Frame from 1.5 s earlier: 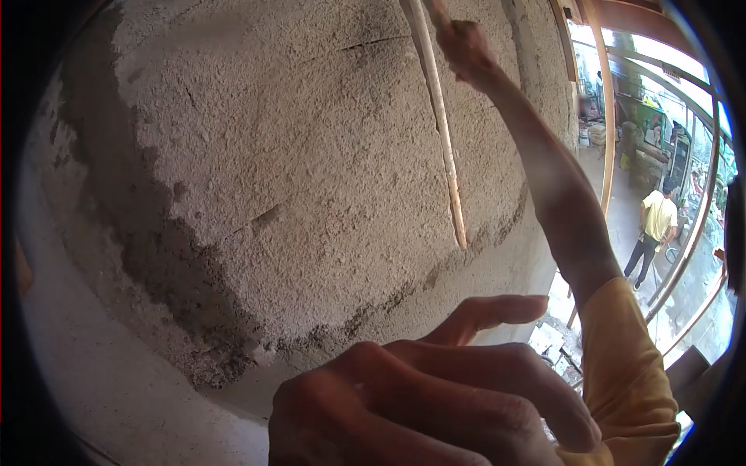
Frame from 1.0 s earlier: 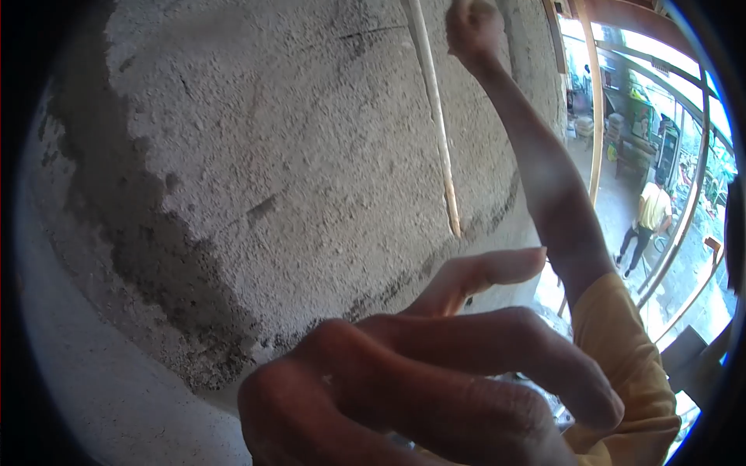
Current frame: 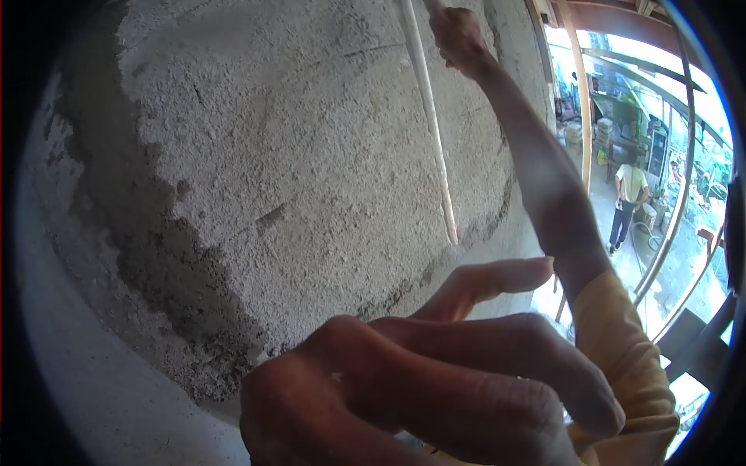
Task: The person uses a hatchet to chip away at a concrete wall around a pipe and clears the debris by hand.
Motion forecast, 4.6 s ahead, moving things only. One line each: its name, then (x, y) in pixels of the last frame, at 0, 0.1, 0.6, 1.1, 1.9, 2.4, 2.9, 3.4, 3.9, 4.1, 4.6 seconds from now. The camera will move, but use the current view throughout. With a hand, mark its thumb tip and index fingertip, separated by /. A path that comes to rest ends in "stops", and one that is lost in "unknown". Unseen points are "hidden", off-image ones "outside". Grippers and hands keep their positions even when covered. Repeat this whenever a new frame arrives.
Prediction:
left hand: (428, 301)/(391, 313) (423, 293)/(387, 304) (422, 282)/(387, 289) (413, 277)/(379, 284) (439, 276)/(409, 279) (420, 275)/(389, 278) (401, 273)/(370, 273) (373, 275)/(343, 275) (386, 277)/(354, 275) (394, 283)/(362, 282) (395, 304)/(362, 300)
right hand: (437, 1)/(442, 27) (429, 3)/(437, 25) outside/(442, 7) outside/(429, 9) outside/(443, 28) outside/(429, 2) outside outside outside outside outside

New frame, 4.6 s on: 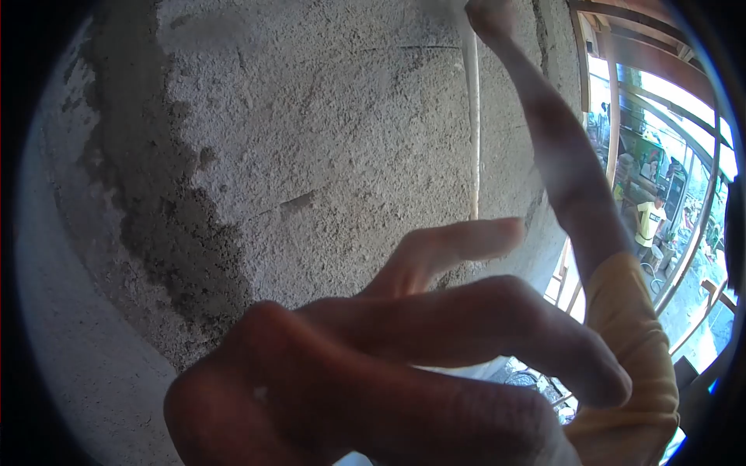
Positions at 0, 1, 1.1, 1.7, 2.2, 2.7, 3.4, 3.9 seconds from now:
left hand: (453, 326)/(419, 318) (464, 343)/(431, 332) (467, 350)/(436, 338) (481, 357)/(451, 342) (478, 340)/(447, 323) (483, 327)/(453, 307) (475, 367)/(449, 344) (468, 397)/(443, 373)
right hand: outside/(485, 1) outside/(485, 14) (466, 5)/(484, 25) outside/(488, 19) outside/(471, 2) outside outside/(488, 20) (482, 19)/(493, 45)

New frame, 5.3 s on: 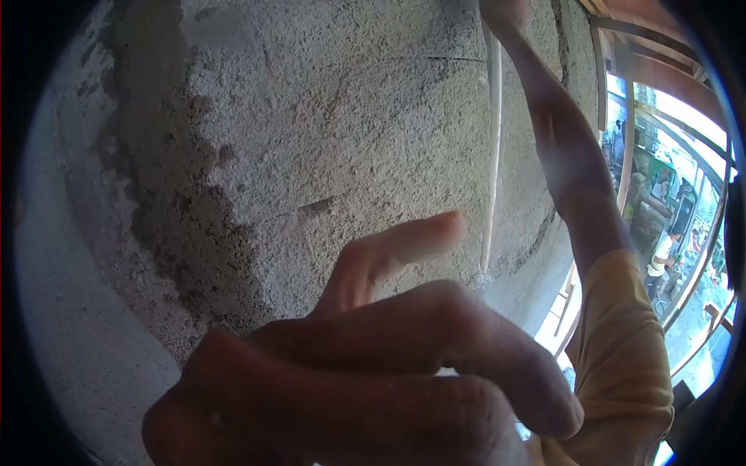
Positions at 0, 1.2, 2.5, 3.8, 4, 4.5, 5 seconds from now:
wooden-handled hatchet: hidden hidden (522, 47) (521, 64) (512, 60) (508, 54) (505, 49)
left hand: (487, 399)/(464, 366) (490, 422)/(469, 384) outside/(468, 444) outside/(464, 413) (456, 457)/(455, 403) (442, 464)/(447, 404) outside/(432, 406)
right hand: outside outside/(496, 19) (515, 50)/(513, 74) (515, 74)/(518, 85) (504, 59)/(512, 81) (502, 49)/(504, 80) (497, 34)/(507, 56)

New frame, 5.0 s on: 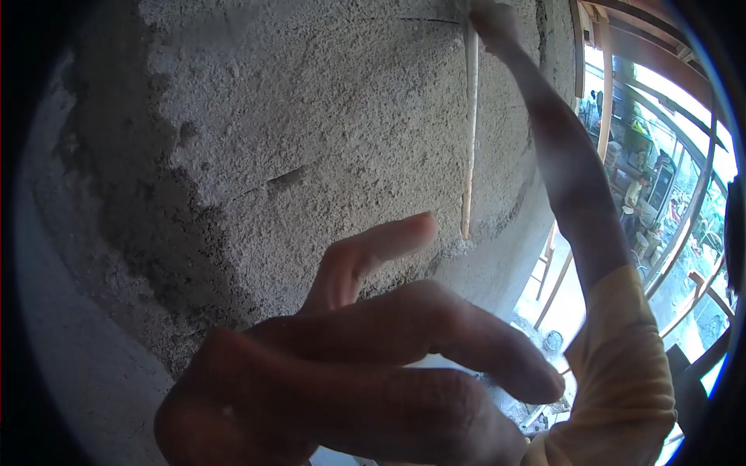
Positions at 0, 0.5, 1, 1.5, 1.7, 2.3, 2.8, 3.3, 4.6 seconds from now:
wooden-handled hatchet: (482, 12) (478, 7) (492, 33) (539, 40) (545, 14) hidden hidden hidden outside
left hand: outside/(447, 394) outside/(484, 396) (416, 462)/(560, 300) (601, 425)/(598, 417) (593, 399)/(591, 399) (310, 82)/(625, 111) (415, 144)/(650, 140) (292, 195)/(199, 146) (446, 346)/(339, 307)
right hand: outside/(484, 18) outside/(489, 22) (486, 33)/(490, 46) (542, 44)/(538, 77) outside/(534, 24) outside outside outside (476, 3)/(493, 15)

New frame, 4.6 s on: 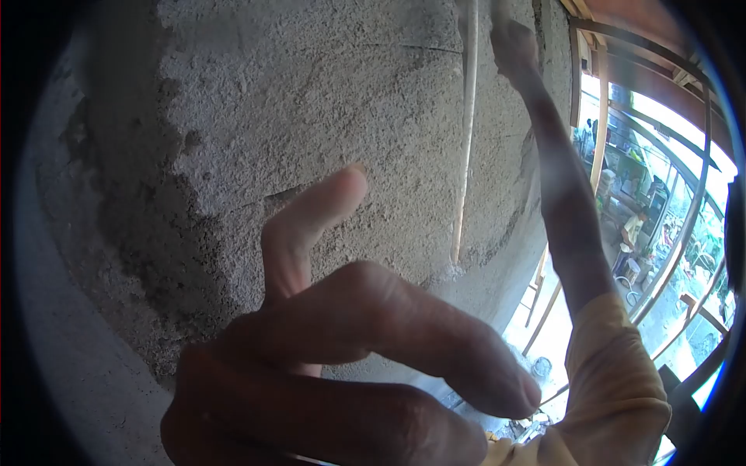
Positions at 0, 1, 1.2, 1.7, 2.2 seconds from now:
wooden-handled hatchet: (499, 12) (504, 76) (490, 85) (498, 276) (519, 350)
left hand: (426, 356)/(329, 316) (575, 393)/(553, 378) (581, 420)/(566, 413) (550, 211)/(527, 210) (484, 26)/(475, 19)
right hand: (476, 33)/(493, 45) (505, 93)/(499, 122) (488, 102)/(489, 130) (498, 293)/(492, 308) (516, 364)/(509, 379)

